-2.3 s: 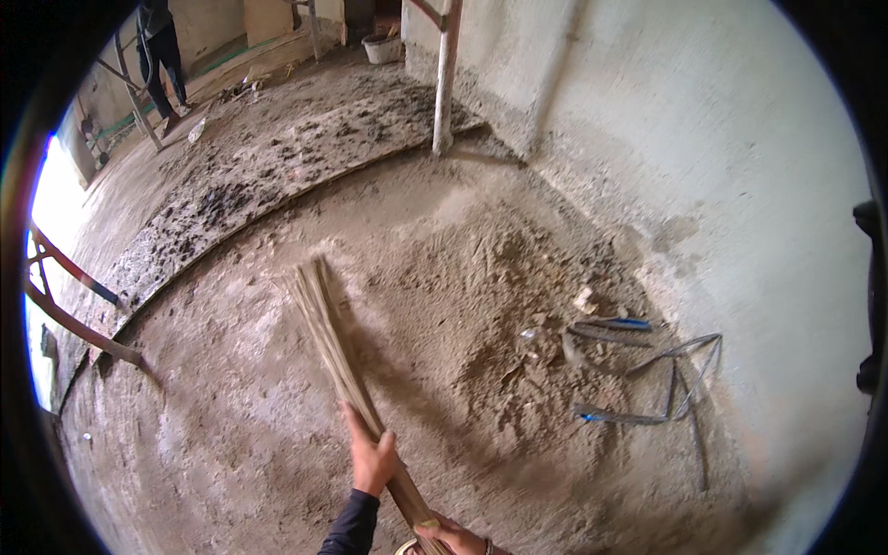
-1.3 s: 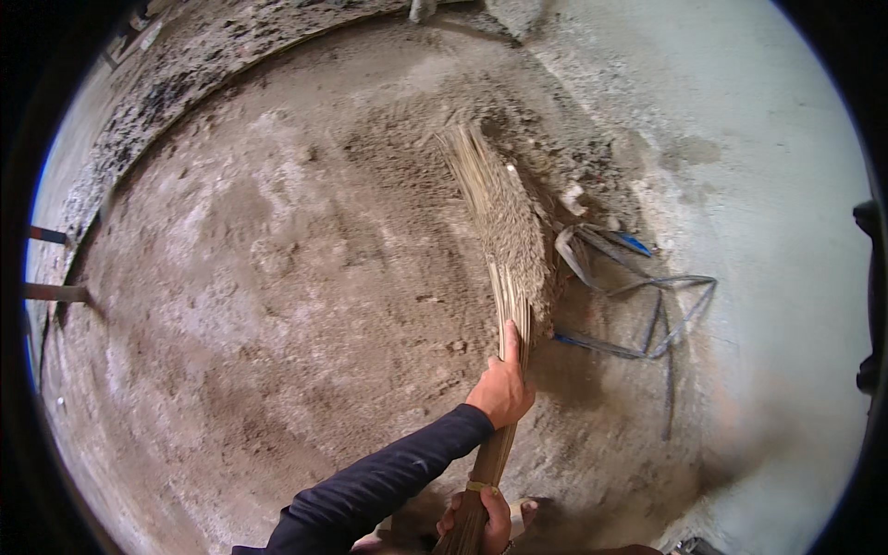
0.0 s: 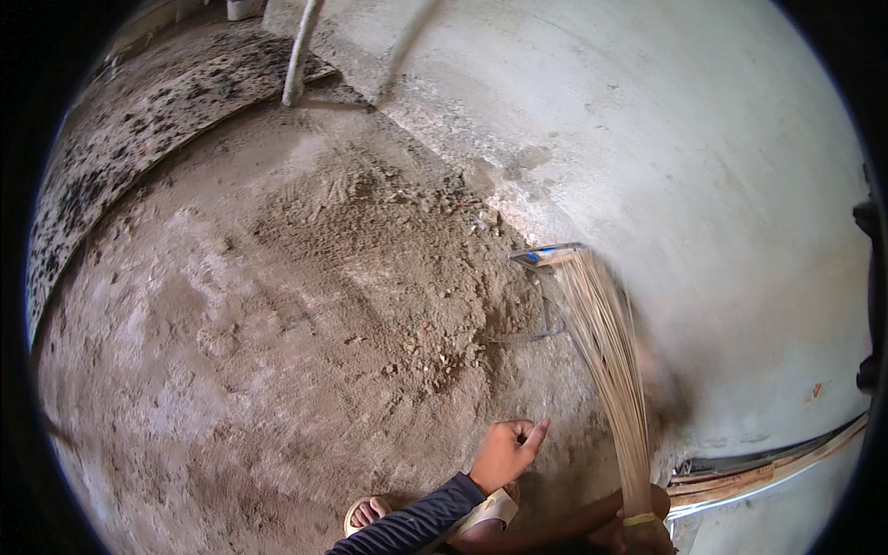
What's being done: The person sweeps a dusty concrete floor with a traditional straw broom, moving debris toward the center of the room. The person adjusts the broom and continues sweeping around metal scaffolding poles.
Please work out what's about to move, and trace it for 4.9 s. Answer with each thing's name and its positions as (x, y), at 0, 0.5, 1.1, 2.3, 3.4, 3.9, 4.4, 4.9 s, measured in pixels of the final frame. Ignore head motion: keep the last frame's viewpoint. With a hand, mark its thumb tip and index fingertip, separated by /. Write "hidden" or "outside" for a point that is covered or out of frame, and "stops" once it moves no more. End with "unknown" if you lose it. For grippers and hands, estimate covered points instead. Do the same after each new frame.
straw broom: (620, 388) (693, 400) (235, 331) (556, 386) (426, 348) (345, 397) (385, 344) (456, 322)
left hand: (543, 433)/(533, 431) (550, 461)/(542, 444) (258, 339)/(222, 308) (563, 441)/(531, 388) (435, 325)/(406, 295) (382, 425)/(337, 396) (396, 343)/(350, 307) (469, 303)/(437, 264)
right hand: (640, 526)/(625, 514) outside/(663, 530) (274, 427)/(272, 427) (511, 517)/(528, 499) (448, 481)/(442, 472) (466, 506)/(458, 489) (457, 516)/(447, 491) (442, 446)/(442, 431)

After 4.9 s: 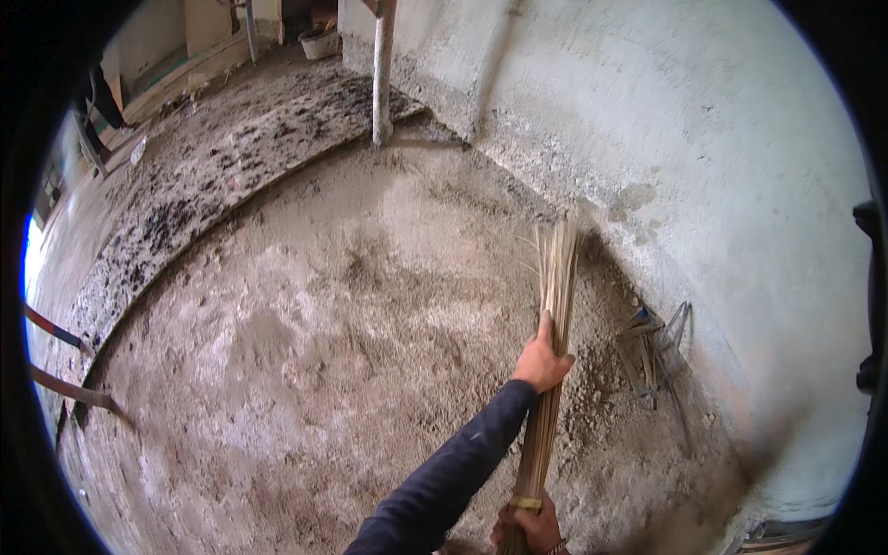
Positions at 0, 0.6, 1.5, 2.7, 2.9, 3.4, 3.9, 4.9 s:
straw broom: (549, 382) (543, 350) (603, 402) (641, 508) (670, 510) (668, 515) (689, 489) (654, 497)
tangled grey and blue plastic strap: (653, 347) (653, 347) (653, 347) (642, 346) (650, 355) (650, 356) (650, 370) (650, 370)
left hand: (568, 359)/(537, 315) (552, 371)/(539, 324) (631, 465)/(592, 403) (595, 544)/(592, 510) (590, 536)/(597, 502) (580, 528)/(589, 502) (507, 415)/(513, 385) outside
right hand: (511, 508)/(515, 492) (518, 441)/(508, 441) outside/(609, 530) outside/(629, 543) outside outside outside (746, 487)/(751, 470)

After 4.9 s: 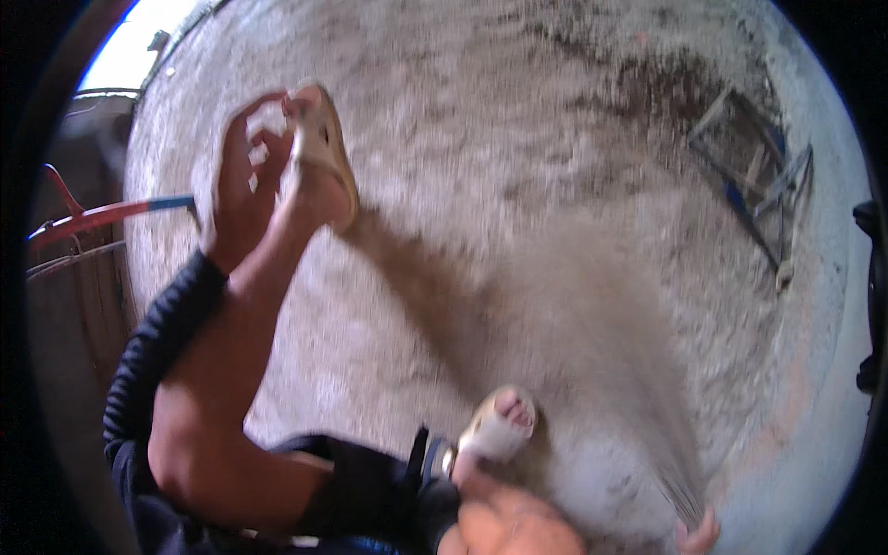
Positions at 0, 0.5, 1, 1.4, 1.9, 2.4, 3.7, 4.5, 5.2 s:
straw broom: (624, 382) (649, 332) (702, 358) (725, 339) (714, 404) (574, 317) (473, 191) (625, 253) (620, 182)
left hand: (290, 140)/(277, 97) (264, 317)/(277, 227) (403, 353)/(414, 279) (468, 364)/(478, 321) (500, 331)/(507, 300) (510, 426)/(547, 370) (501, 129)/(493, 140) (658, 223)/(642, 197) (662, 150)/(655, 142)
right hand: (683, 519)/(710, 508) (664, 504)/(686, 494) (659, 519)/(668, 508) (693, 504)/(704, 516) outside (657, 544)/(699, 520) (543, 443)/(483, 464) (549, 433)/(492, 417) (565, 380)/(503, 370)

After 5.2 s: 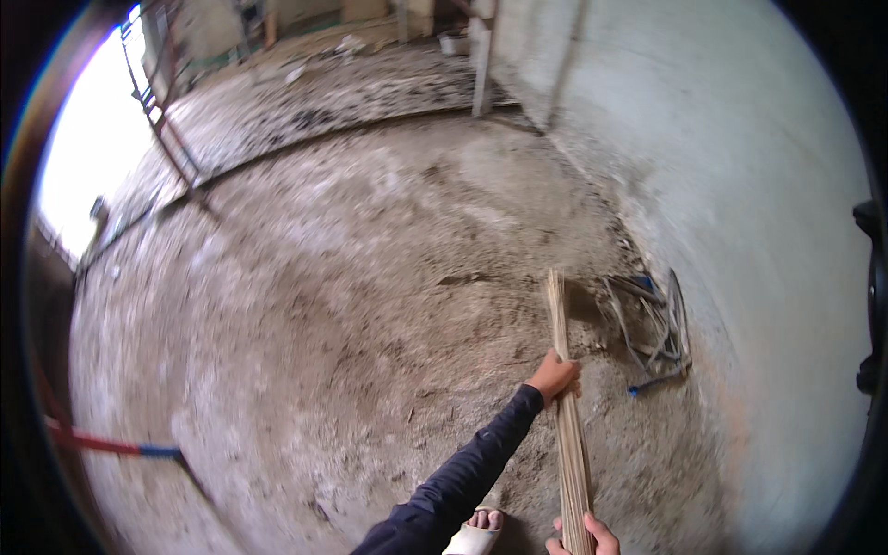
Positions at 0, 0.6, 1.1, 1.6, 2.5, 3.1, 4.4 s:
straw broom: (568, 409) (602, 387) (551, 429) (688, 444) (581, 406) (625, 383) (488, 169)
left hand: (578, 365)/(571, 360) (604, 349)/(591, 345) (557, 399)/(545, 399) (705, 413)/(690, 404) (611, 410)/(571, 380) (650, 396)/(621, 381) (560, 164)/(503, 208)
right hand: (591, 512)/(561, 525) (639, 472)/(601, 485) (599, 520)/(570, 534) (679, 547)/outside (618, 530)/(620, 469) (639, 457)/(634, 413) (441, 46)/(540, 167)

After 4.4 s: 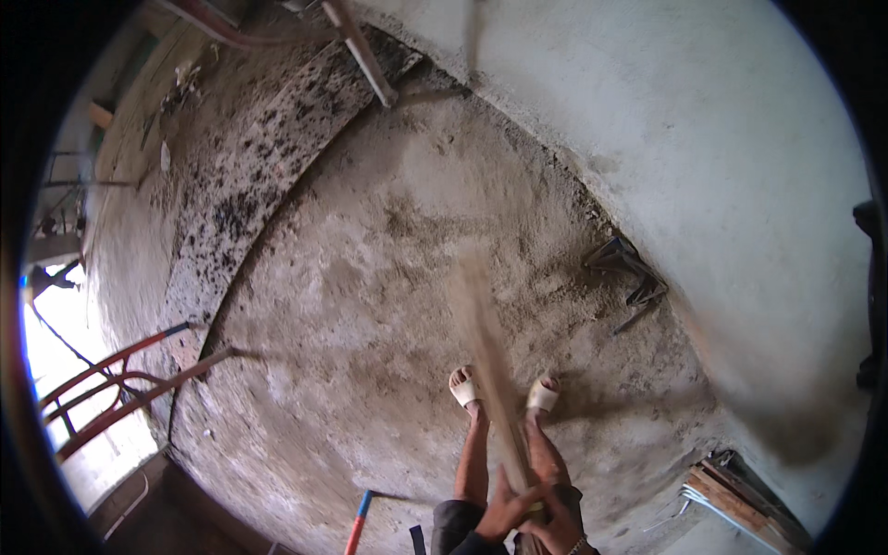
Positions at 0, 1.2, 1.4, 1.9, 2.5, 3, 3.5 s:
straw broom: (497, 395) (413, 192) (430, 134) (456, 150) (476, 166) (464, 225) (612, 416)
left hand: (538, 488)/(522, 466) (445, 267)/(446, 242) (447, 182)/(451, 178) (468, 188)/(455, 185) (474, 208)/(475, 213) (478, 287)/(466, 263) (396, 353)/(393, 330)
right hand: (519, 525)/(533, 479) (416, 272)/(434, 253) (419, 170)/(427, 166) (446, 185)/(452, 181) (453, 197)/(465, 196) (458, 297)/(470, 283) (550, 505)/(582, 488)

